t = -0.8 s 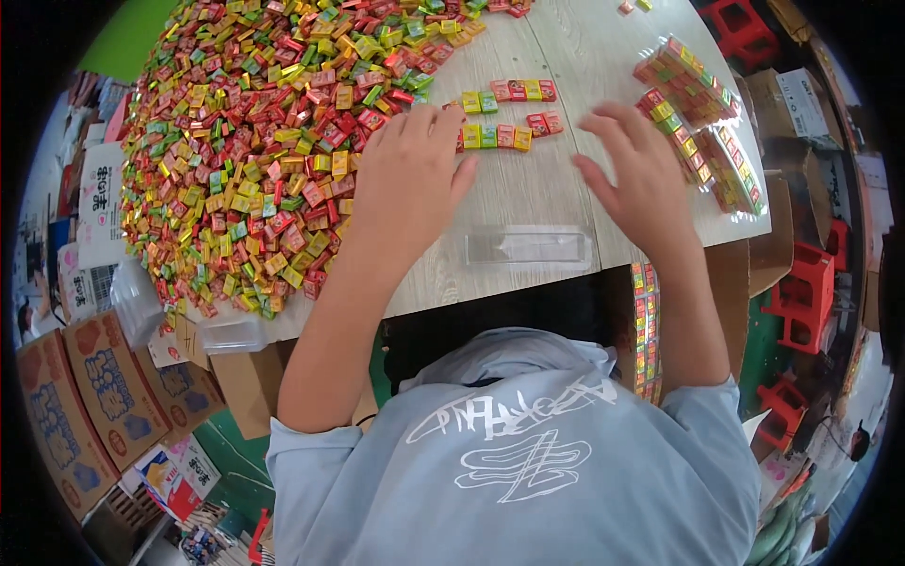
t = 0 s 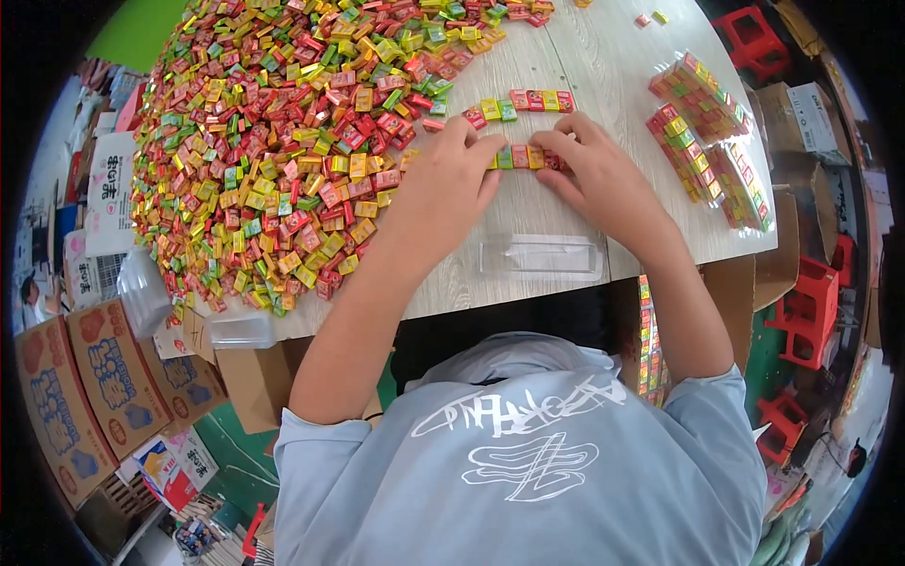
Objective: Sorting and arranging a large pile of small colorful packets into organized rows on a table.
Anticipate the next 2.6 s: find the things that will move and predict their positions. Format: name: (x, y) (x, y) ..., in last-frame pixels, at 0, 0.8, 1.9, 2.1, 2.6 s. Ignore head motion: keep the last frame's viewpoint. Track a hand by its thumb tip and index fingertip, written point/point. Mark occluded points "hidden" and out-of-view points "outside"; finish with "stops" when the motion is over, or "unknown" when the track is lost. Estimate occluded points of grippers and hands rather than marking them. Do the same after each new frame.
row of colorful candy packets: (515, 157) (538, 251) (528, 259) (532, 262) (583, 249)
clear plastic tray: (540, 256) (540, 256) (530, 261) (532, 263) (586, 250)
left hand: (496, 180)/(497, 146) (506, 281)/(516, 241) (493, 284)/(498, 258) (491, 287)/(504, 241) (491, 281)/(498, 230)
right hand: (545, 172)/(540, 138) (570, 274)/(570, 240) (560, 276)/(570, 260) (562, 277)/(579, 262) (621, 267)/(633, 258)

